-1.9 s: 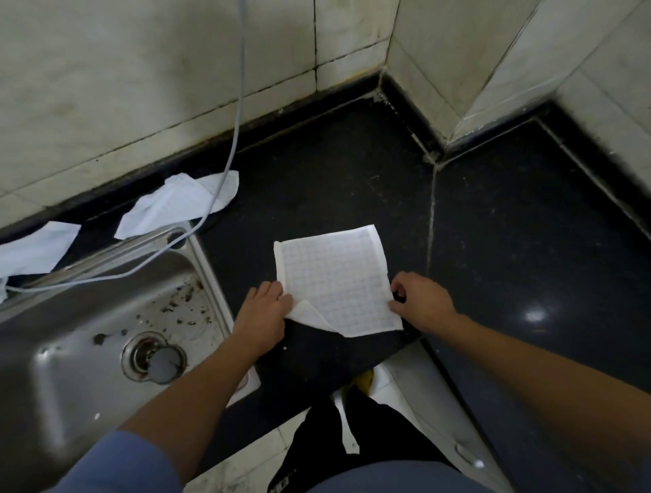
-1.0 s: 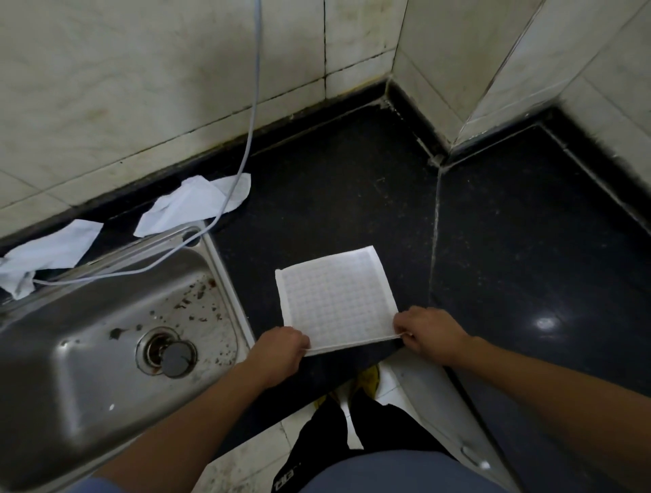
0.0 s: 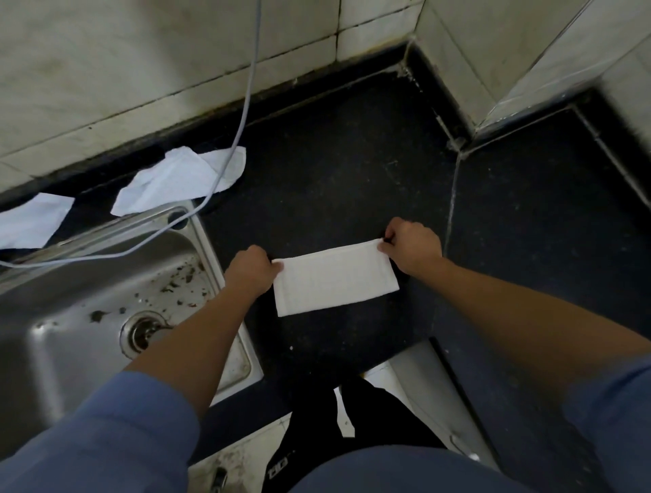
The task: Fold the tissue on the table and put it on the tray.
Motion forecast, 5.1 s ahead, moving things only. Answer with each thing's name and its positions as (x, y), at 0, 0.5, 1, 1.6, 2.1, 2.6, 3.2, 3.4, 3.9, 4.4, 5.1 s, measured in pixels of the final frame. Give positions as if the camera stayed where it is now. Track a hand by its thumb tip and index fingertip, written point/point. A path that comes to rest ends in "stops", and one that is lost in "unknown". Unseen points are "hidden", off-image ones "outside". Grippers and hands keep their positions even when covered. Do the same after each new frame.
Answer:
white tissue: (335, 278) (331, 278) (331, 280) (295, 289) (283, 291) (300, 285) (301, 290) (301, 294) (351, 303) outside outside
left hand: (278, 264)/(263, 269) (293, 308)/(288, 311) (289, 306)/(291, 279) (250, 311)/(249, 292) (246, 317)/(245, 298) (285, 317)/(281, 269) (251, 341)/(240, 302) (236, 358)/(225, 322) (250, 304)/(252, 270) (477, 414)/(495, 385) outside
right hand: (383, 242)/(391, 236) (384, 293)/(385, 292) (381, 270)/(391, 262) (305, 284)/(310, 266) (290, 283)/(293, 274) (322, 296)/(322, 252) (305, 274)/(302, 253) (304, 282)/(301, 264) (339, 273)/(354, 267) outside outside

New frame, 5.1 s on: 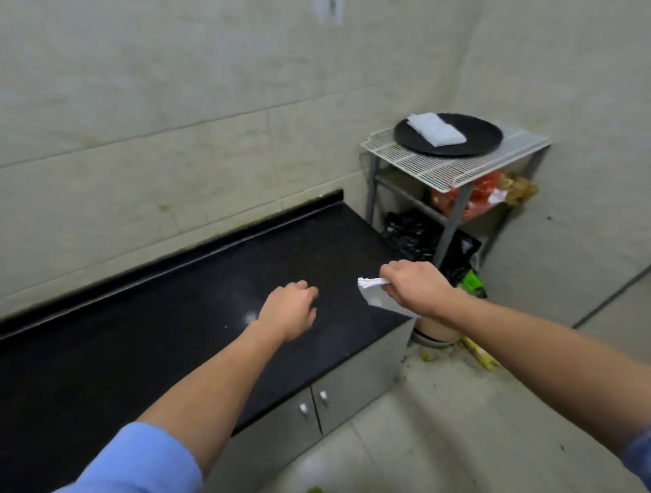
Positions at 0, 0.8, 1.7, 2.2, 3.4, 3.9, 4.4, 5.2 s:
white tissue: (378, 295) (503, 165) (467, 94) (439, 110) (456, 103) hidden hidden hidden
left hand: (316, 305)/(313, 296) (447, 173)/(446, 170) (439, 138)/(435, 137) (430, 136)/(425, 134) (393, 161)/(386, 163) (342, 331)/(330, 339) outside unknown
right hand: (383, 282)/(390, 279) (511, 150)/(515, 149) (463, 87)/(461, 90) (431, 105)/(428, 107) (398, 128)/(391, 130) (343, 262)/(331, 260) outside unknown

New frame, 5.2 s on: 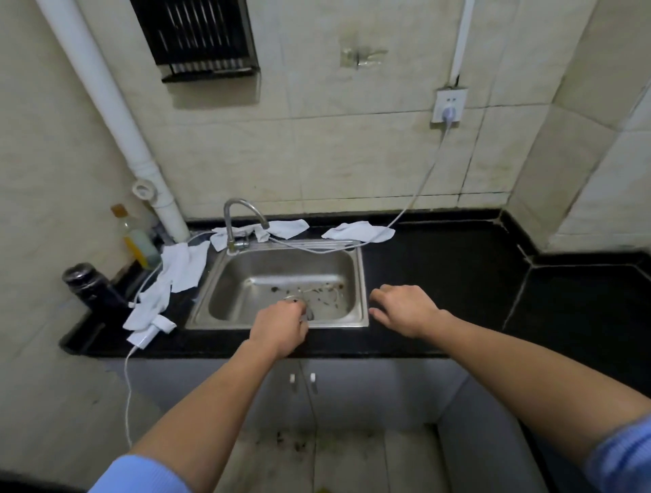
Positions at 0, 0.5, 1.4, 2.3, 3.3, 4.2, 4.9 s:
white tissue: (358, 232) (358, 232) (349, 233) (407, 277) (430, 299) (426, 289) (427, 293)
left hand: (305, 318)/(303, 314) (313, 252)/(312, 251) (318, 249)/(316, 251) (376, 274)/(375, 275) (394, 303)/(396, 302) (402, 307)/(403, 307) (426, 324)/(419, 318)
right hand: (370, 307)/(375, 301) (370, 248)/(372, 241) (361, 234)/(359, 233) (424, 290)/(423, 280) (457, 296)/(460, 293) (454, 313)/(454, 311) (481, 349)/(472, 333)

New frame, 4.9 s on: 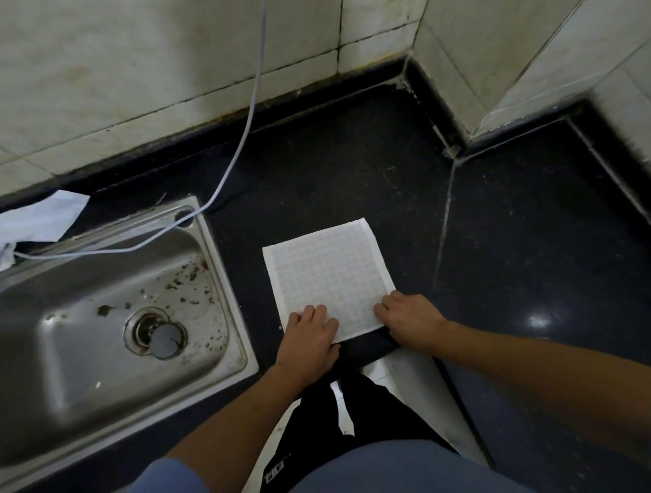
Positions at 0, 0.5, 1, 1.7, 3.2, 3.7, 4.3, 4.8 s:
white tissue: (329, 281) (333, 290) (337, 283) (337, 276) (297, 283) (295, 285) (305, 280) (306, 285)
left hand: (340, 344)/(328, 329) (315, 345)/(317, 342) (277, 285)/(282, 280) (285, 260)/(282, 253) (256, 304)/(250, 285) (267, 296)/(264, 274) (288, 298)/(280, 259) (236, 323)/(224, 299)
right hand: (414, 347)/(400, 328) (402, 333)/(401, 327) (386, 268)/(387, 264) (383, 244)/(386, 235) (296, 279)/(300, 277) (300, 273)/(298, 267) (317, 276)/(315, 243) (300, 281)/(296, 265)

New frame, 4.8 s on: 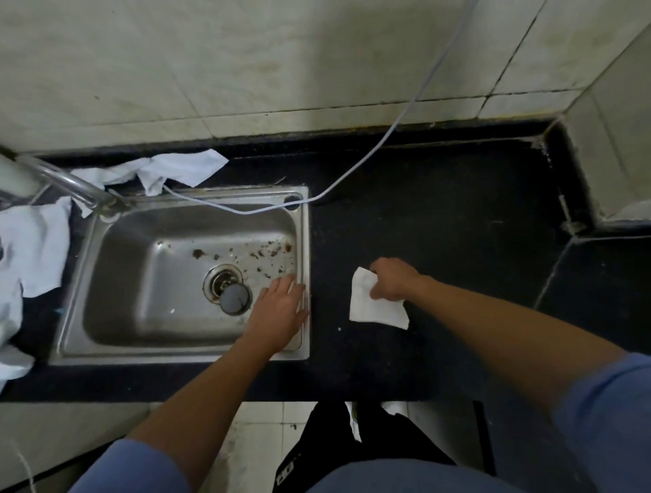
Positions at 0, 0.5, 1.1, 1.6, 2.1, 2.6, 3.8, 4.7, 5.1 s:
white tissue: (376, 301) (413, 301) outside hidden hidden hidden hidden hidden hidden
left hand: (307, 308)/(304, 283) (328, 267)/(337, 246) outside unknown
right hand: (372, 295)/(373, 278) (406, 280)/(422, 281) outside unknown

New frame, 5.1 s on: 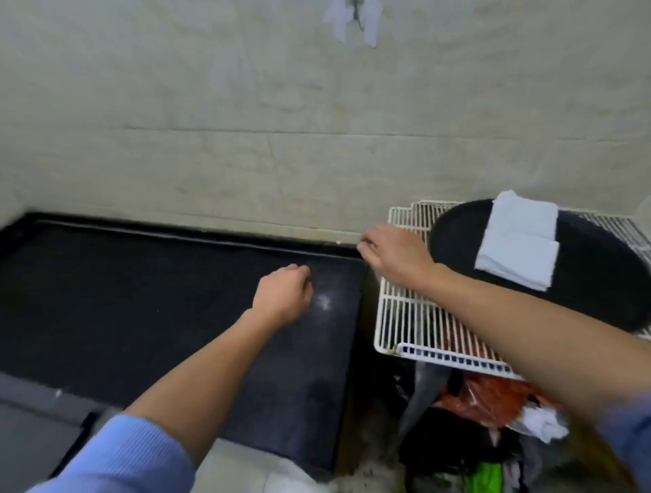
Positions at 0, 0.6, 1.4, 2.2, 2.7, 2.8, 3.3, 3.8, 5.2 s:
left hand: (309, 280)/(306, 279) outside outside outside outside outside outside outside outside
right hand: (359, 244)/(363, 242) (8, 364)/(26, 352) outside outside outside outside outside outside outside

